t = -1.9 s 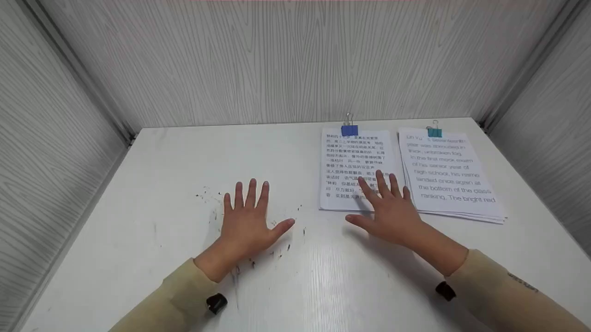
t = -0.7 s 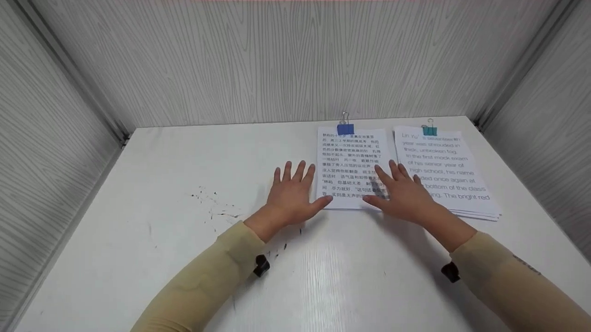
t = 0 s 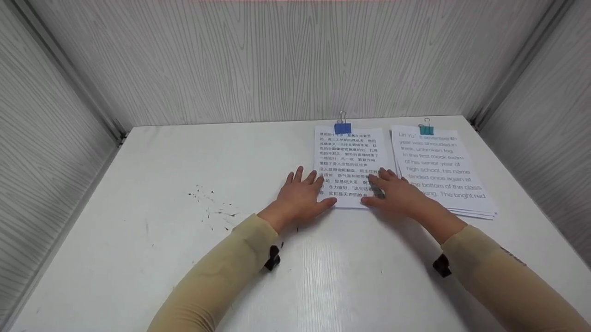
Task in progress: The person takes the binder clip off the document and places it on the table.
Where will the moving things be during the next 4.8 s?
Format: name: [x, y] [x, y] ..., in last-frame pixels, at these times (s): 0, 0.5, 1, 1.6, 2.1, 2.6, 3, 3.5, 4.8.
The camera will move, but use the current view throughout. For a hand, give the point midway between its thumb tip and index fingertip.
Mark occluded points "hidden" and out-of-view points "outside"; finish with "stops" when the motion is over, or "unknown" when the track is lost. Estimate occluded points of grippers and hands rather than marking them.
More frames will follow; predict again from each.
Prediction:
paper stack with Chinese text: [351, 167] [351, 167] [351, 167] [343, 176] [336, 189] [332, 203] [328, 212] [325, 222] [331, 219]
blue binder clip: [343, 128] [343, 128] [342, 128] [334, 135] [326, 145] [319, 155] [315, 162] [314, 168] [315, 169]
left hand: [325, 183] [323, 183] [322, 184] [315, 197] [308, 212] [302, 230] [300, 241] [296, 253] [297, 253]
right hand: [362, 183] [361, 186] [362, 186] [356, 197] [350, 212] [347, 227] [346, 238] [344, 250] [358, 162]

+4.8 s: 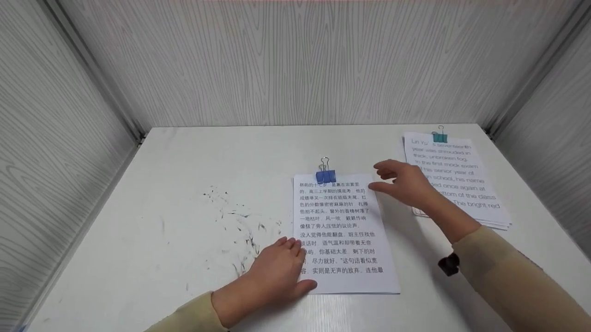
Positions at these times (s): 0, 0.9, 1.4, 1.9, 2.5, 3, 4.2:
left hand: [306, 260] [307, 261] [306, 261] [306, 261] [306, 261] [306, 261] [303, 248]
right hand: [368, 173] [357, 174] [356, 181] [355, 180] [356, 171] [360, 173] [355, 166]

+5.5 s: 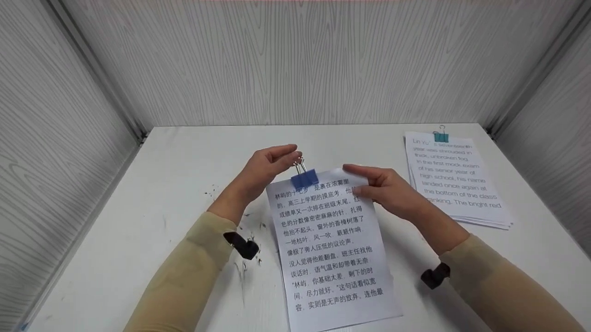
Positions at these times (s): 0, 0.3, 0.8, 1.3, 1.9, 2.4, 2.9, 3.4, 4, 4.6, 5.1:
paper stack with Chinese text: [331, 244] [331, 245] [332, 244] [330, 247] [339, 247] [341, 244] [342, 243] [342, 243] [342, 242] [342, 230] [341, 227]
blue binder clip: [305, 179] [305, 179] [304, 179] [302, 176] [264, 169] [215, 177] [192, 189] [188, 194] stops
left hand: [295, 148] [296, 153] [298, 154] [295, 149] [253, 145] [202, 155] [177, 168] [175, 173] [175, 172] [222, 165] [287, 212]
right hand: [344, 175] [343, 176] [342, 177] [340, 179] [348, 178] [353, 176] [355, 175] [355, 175] [355, 175] [355, 168] [355, 166]

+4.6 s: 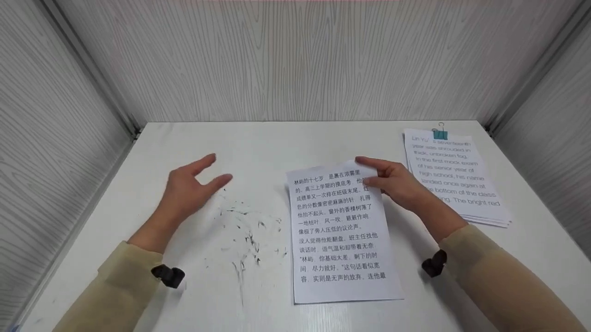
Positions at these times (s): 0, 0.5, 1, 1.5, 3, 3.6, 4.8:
paper stack with Chinese text: [341, 229] [340, 225] [341, 228] [340, 228] [299, 210] [270, 208] [241, 211]
left hand: [219, 163] [286, 211] [304, 233] [309, 239] [272, 226] [244, 224] [215, 227]
right hand: [355, 166] [354, 163] [358, 186] [366, 234] [325, 222] [297, 218] [268, 219]

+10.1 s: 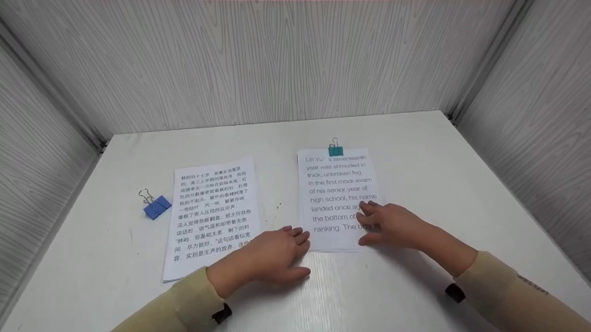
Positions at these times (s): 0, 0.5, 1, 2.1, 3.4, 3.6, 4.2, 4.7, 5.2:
English paper stack with teal clip: [340, 198] [327, 209] [320, 214] [321, 215] [322, 214] [322, 213] [320, 210] [328, 215] [330, 217]
left hand: [306, 250] [293, 268] [290, 243] [282, 159] [296, 163] [296, 161] [297, 156] [302, 158] [308, 160]
right hand: [354, 225] [343, 237] [339, 242] [338, 242] unknown

